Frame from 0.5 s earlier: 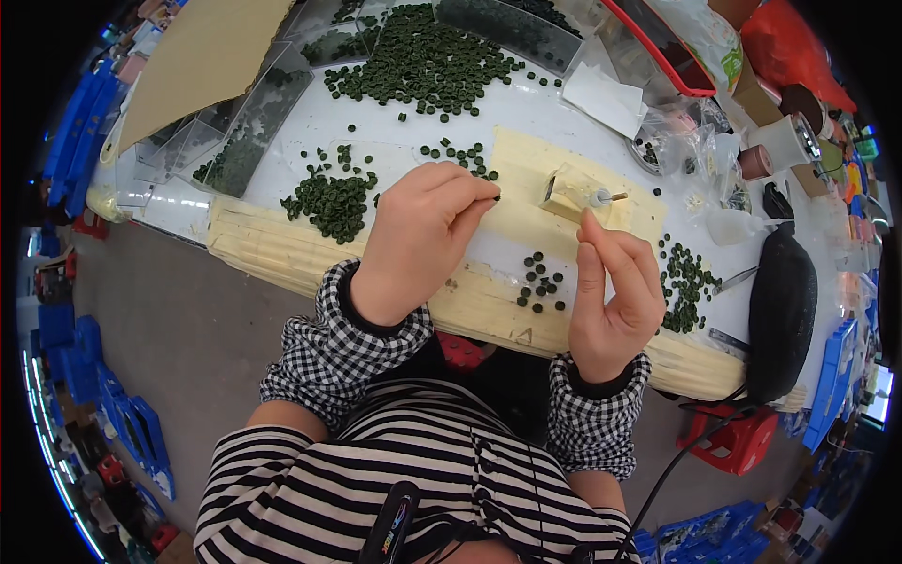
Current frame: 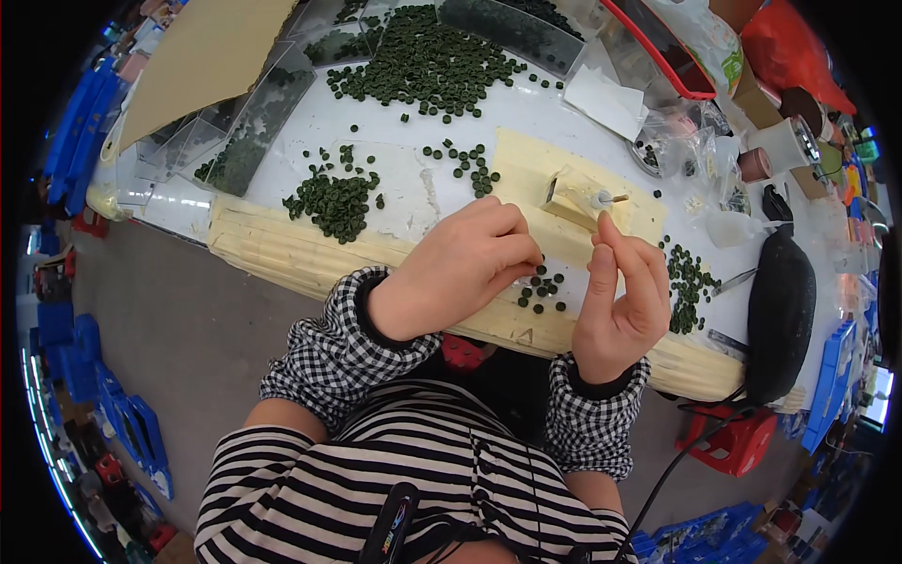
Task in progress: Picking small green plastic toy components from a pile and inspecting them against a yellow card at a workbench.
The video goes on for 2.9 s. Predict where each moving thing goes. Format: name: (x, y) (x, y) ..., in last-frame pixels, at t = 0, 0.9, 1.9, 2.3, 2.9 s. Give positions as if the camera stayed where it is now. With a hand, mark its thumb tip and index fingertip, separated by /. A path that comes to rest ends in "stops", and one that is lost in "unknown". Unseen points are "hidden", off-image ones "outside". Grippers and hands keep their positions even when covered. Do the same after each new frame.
small green plastic piece: (540, 269) hidden (524, 239) (524, 239) (529, 217)
thin needle applicator with brown handle: (617, 199) (628, 201) (567, 233) (565, 232) (618, 199)
left hand: (525, 273)/(531, 259) (525, 244)/(532, 237) (510, 203)/(526, 245) (510, 203)/(526, 245) (509, 216)/(528, 206)
right hand: (595, 248)/(605, 216) (647, 206)/(657, 197) (589, 228)/(588, 219) (598, 226)/(584, 219) (633, 195)/(642, 197)

